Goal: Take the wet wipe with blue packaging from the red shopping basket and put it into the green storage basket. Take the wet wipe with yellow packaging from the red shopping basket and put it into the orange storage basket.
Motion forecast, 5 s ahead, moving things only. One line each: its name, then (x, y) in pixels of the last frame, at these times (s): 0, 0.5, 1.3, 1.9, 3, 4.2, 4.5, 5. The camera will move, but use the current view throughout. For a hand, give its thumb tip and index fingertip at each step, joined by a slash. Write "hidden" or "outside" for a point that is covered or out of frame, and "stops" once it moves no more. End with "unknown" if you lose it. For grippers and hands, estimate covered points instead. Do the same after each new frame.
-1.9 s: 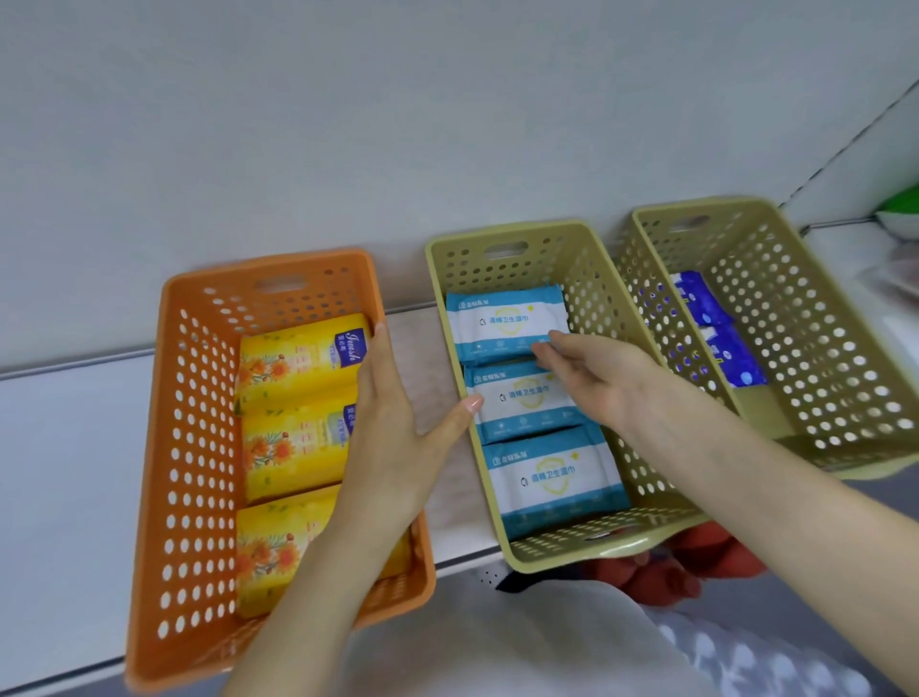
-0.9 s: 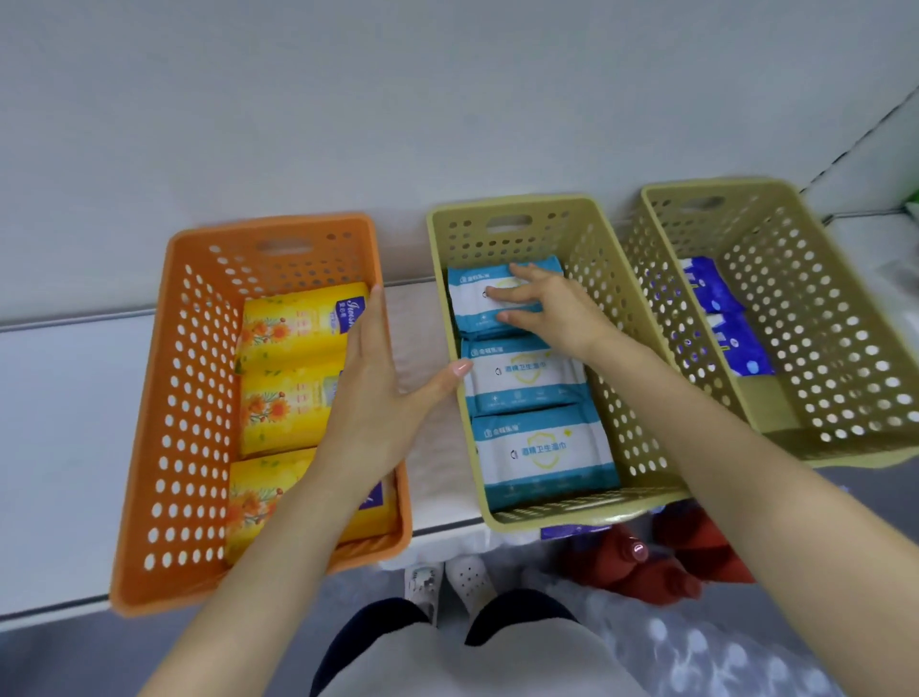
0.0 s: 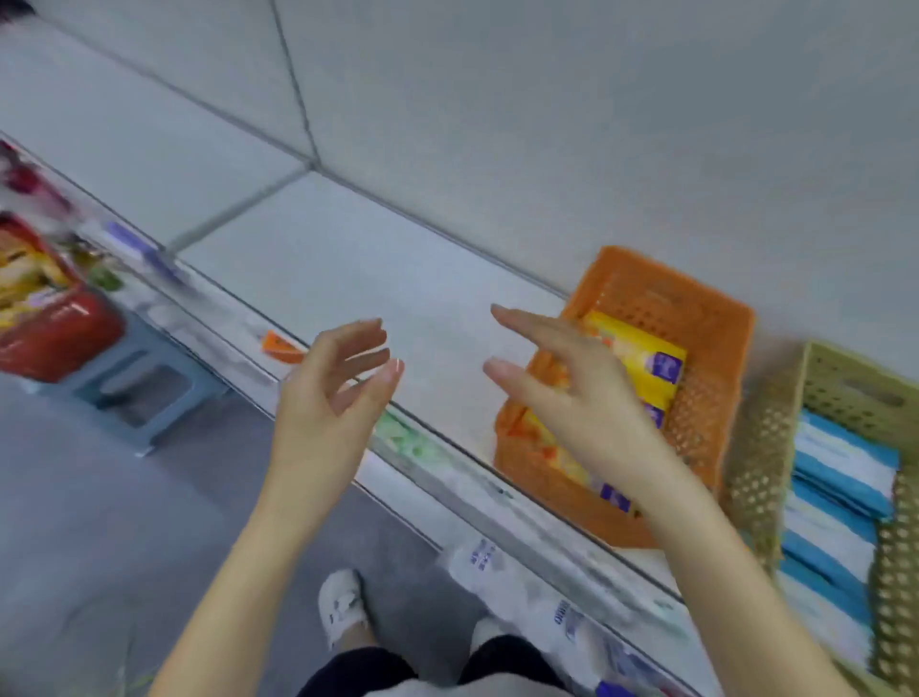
yellow wet wipe pack: hidden (5, 325) (5, 325) (5, 325) outside outside (90, 82) (472, 369)
yellow wet wipe pack: hidden (3, 276) (3, 276) outside outside outside (88, 181) (428, 468)
left hand: (393, 362)/(388, 326) outside outside outside outside outside outside/(127, 109) (394, 448)/(493, 388)
right hand: (483, 362)/(483, 307) outside outside outside outside outside (4, 112)/(90, 77) (466, 434)/(497, 429)

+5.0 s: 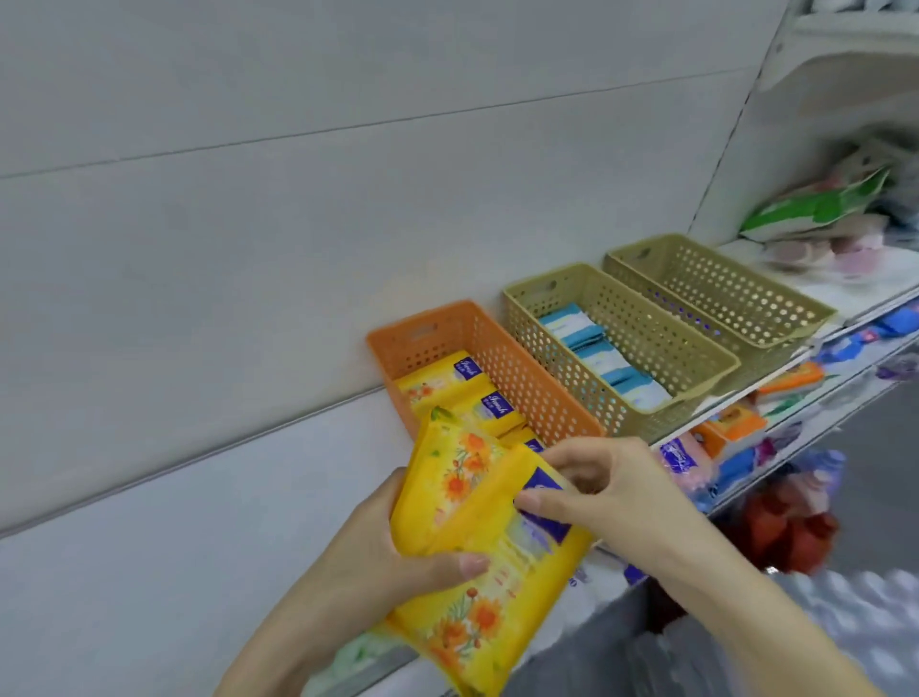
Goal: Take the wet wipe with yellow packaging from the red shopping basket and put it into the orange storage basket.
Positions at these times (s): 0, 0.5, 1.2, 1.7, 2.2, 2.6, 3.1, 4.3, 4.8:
yellow wet wipe pack: (445, 477) (335, 415) (341, 421) (333, 429) (357, 356) (420, 341) (467, 381) (460, 420) (466, 415)
yellow wet wipe pack: (498, 568) (474, 368) (432, 376) (430, 376) (436, 371) stops
left hand: (490, 576)/(462, 473) (337, 387)/(342, 389) (329, 394)/(338, 400) (314, 402)/(330, 406) (346, 340)/(350, 337) (443, 334)/(431, 331) (417, 388)/(378, 389) (430, 399)/(416, 385) (422, 415)/(407, 415)
right hand: (510, 505)/(509, 483) (490, 339)/(501, 344) (446, 361)/(463, 353) (433, 389)/(440, 353) (418, 347)/(412, 339) (466, 339)/(466, 344) (482, 359)/(486, 357) (476, 418)/(489, 381) (475, 413)/(473, 380)

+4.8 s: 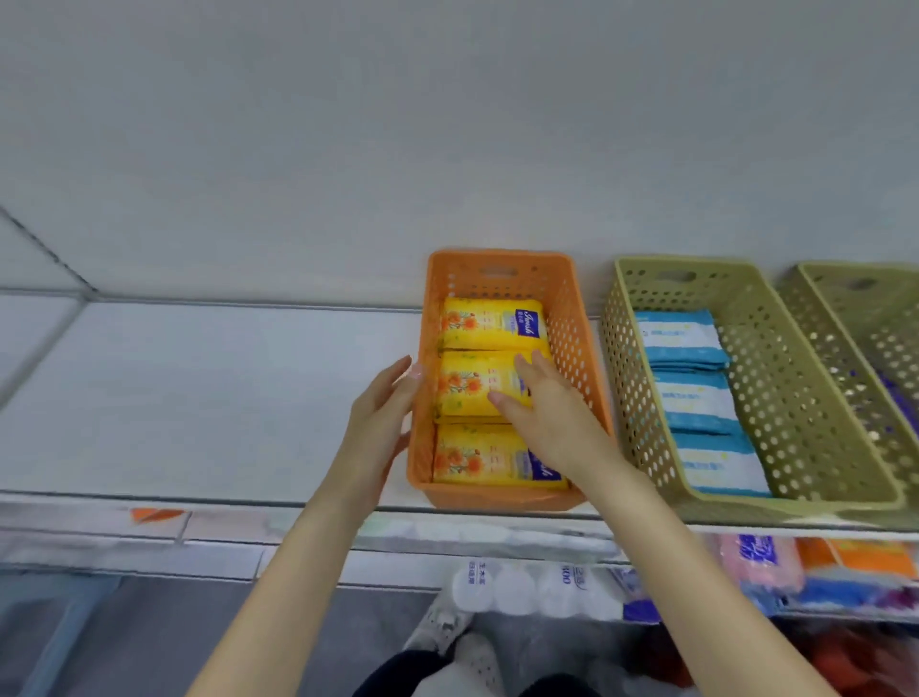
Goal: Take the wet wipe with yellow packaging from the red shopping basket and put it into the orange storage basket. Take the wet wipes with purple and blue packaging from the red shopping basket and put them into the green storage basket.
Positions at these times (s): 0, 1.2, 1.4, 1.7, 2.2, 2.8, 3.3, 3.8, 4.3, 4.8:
left hand: (422, 362)/(422, 353) outside outside outside outside outside outside outside outside outside
right hand: (491, 386)/(516, 348) outside outside outside outside outside outside outside outside outside

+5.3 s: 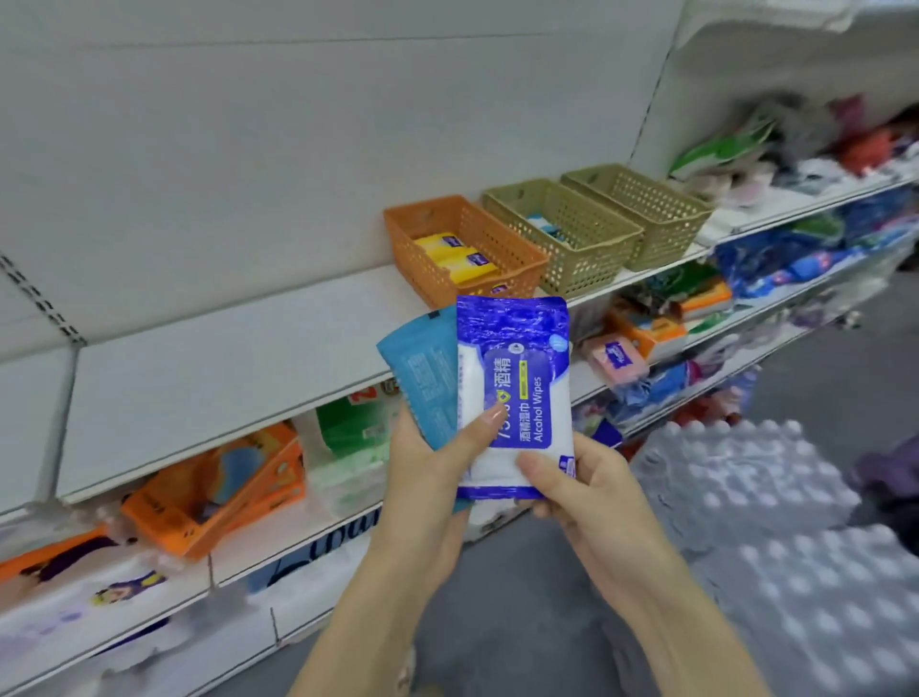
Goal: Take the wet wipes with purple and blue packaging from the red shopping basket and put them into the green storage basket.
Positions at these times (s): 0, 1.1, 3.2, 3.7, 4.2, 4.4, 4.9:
blue and white wet wipe pack: (427, 381) (606, 172) hidden hidden (589, 195) (586, 183) (590, 185)
purple and white alcohol wipe pack: (514, 398) (631, 202) (653, 248) (655, 248) (659, 227) stops
left hand: (507, 418)/(478, 371) (623, 195)/(611, 182) unknown
right hand: (506, 462)/(497, 437) (658, 191)/(644, 197) (647, 254)/(632, 242) (643, 264)/(628, 251) (623, 175)/(616, 176) (611, 161)/(586, 172) (599, 177)/(581, 181)

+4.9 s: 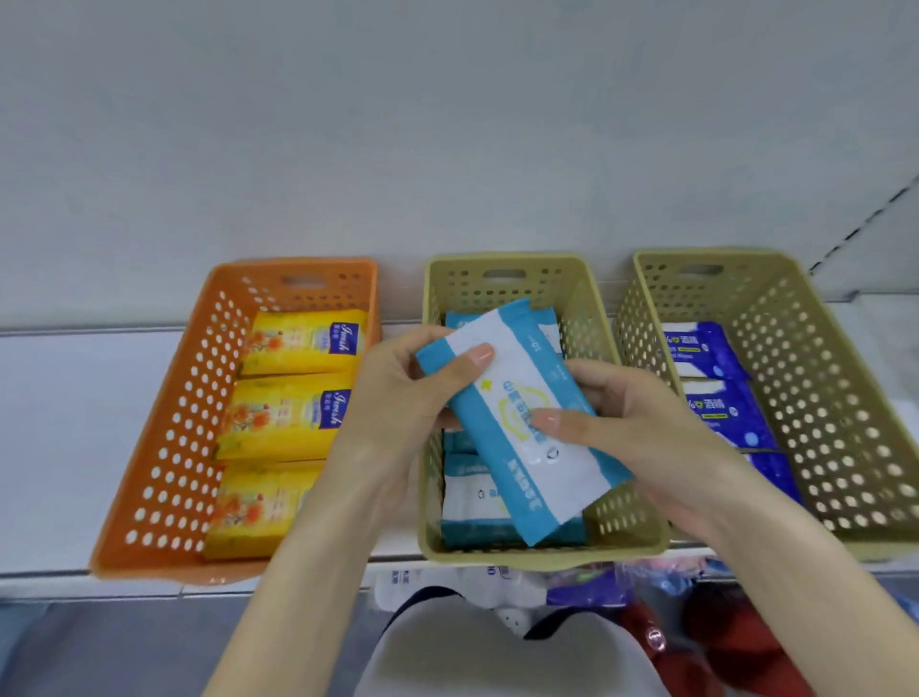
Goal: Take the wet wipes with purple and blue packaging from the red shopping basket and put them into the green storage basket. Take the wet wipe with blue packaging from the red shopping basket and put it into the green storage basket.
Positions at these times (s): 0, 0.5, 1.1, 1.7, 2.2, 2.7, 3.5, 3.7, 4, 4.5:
blue and white wet wipe pack: (524, 420) (509, 364) (510, 354) (534, 404) (502, 417) (496, 414) (499, 433) (499, 433) hidden hidden
left hand: (487, 349)/(485, 346) (488, 367)/(487, 356) (489, 333)/(475, 313) (406, 358)/(410, 324) (438, 387)/(392, 325) (440, 389)/(397, 332) (327, 396)/(315, 351) (51, 620)/(42, 550) outside outside
right hand: (538, 423)/(513, 392) (550, 350)/(540, 328) (525, 344)/(516, 320) (523, 386)/(521, 372) (499, 391)/(493, 366) (487, 439)/(478, 380) (451, 392)/(447, 345) (198, 555)/(174, 476) outside outside

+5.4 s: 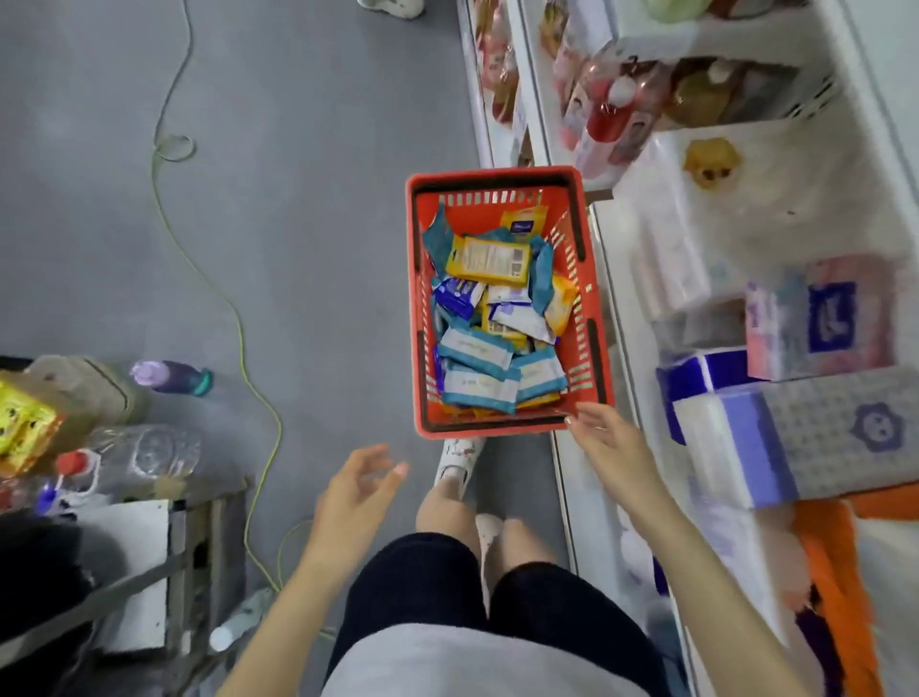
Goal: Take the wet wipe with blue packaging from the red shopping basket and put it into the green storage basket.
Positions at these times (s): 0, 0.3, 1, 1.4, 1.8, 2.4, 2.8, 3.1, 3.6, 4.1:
blue and white wet wipe pack: (475, 349) (475, 349) (478, 353) (472, 318) (451, 288) (543, 394) hidden hidden hidden hidden
blue and white wet wipe pack: (537, 374) (537, 374) (524, 376) (523, 375) (519, 383) (717, 460) outside hidden hidden hidden
left hand: (403, 468)/(397, 451) (453, 321)/(449, 302) (481, 354)/(473, 339) (476, 310)/(469, 316) (447, 278)/(456, 282) (526, 339)/(552, 349) outside unknown
right hand: (564, 420)/(567, 403) (526, 358)/(538, 356) (524, 365)/(549, 360) (528, 370)/(547, 362) (530, 371)/(533, 376) (818, 466)/(782, 454) unknown

